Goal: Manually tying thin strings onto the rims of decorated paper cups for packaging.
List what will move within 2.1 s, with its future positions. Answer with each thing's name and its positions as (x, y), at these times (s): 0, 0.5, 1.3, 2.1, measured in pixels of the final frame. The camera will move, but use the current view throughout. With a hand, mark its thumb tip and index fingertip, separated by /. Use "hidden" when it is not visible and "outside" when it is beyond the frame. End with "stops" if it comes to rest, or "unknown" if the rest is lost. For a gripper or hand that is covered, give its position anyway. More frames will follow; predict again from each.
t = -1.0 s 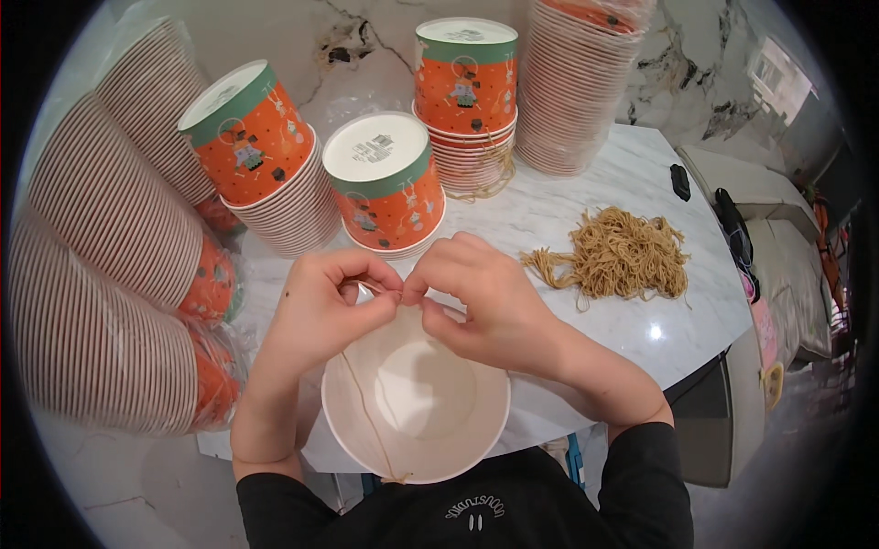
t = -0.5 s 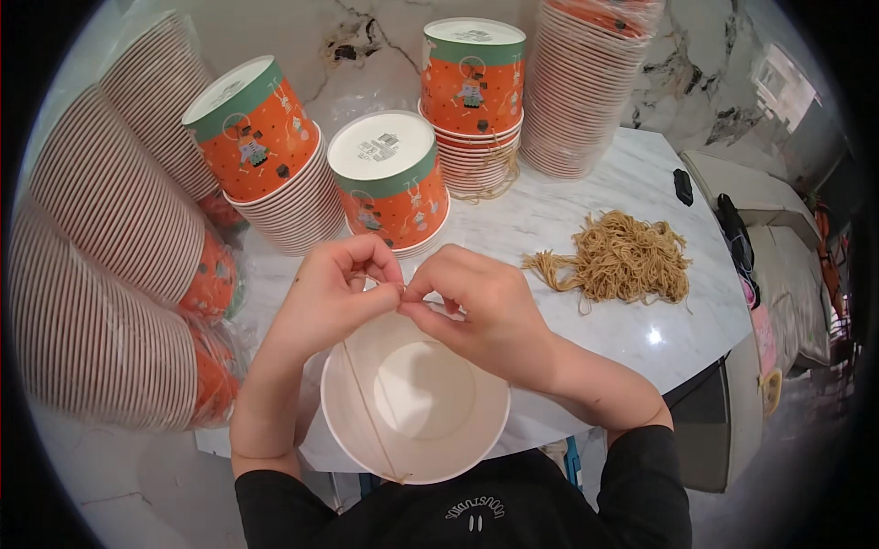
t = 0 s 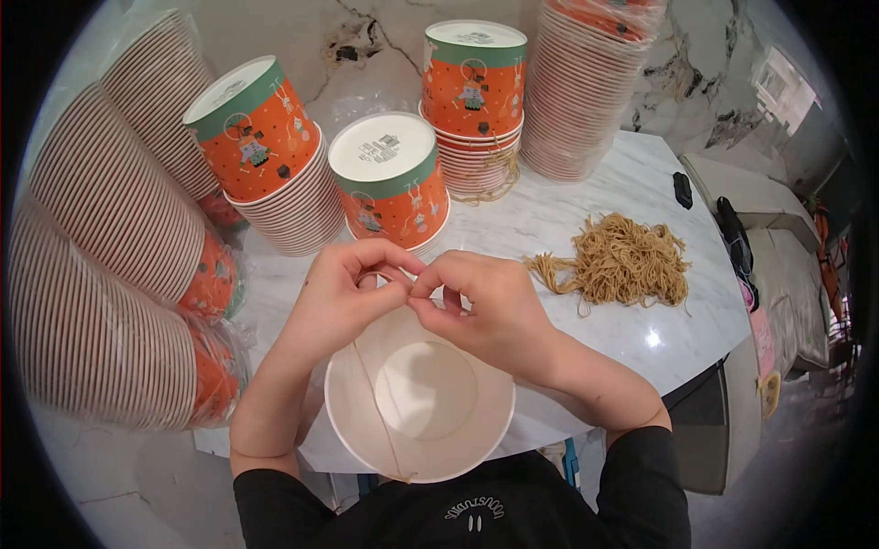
white-lined paper cup: (420, 393) (437, 382) (436, 381) (425, 387)
thin tan string: (368, 384) (389, 377) (392, 380) (375, 383)
left hand: (403, 285)/(409, 272) (409, 267)/(413, 255) (408, 270)/(396, 261) (407, 290)/(403, 280)
right hand: (422, 307)/(423, 294) (423, 267)/(431, 264) (428, 272)/(427, 269) (420, 282)/(422, 278)

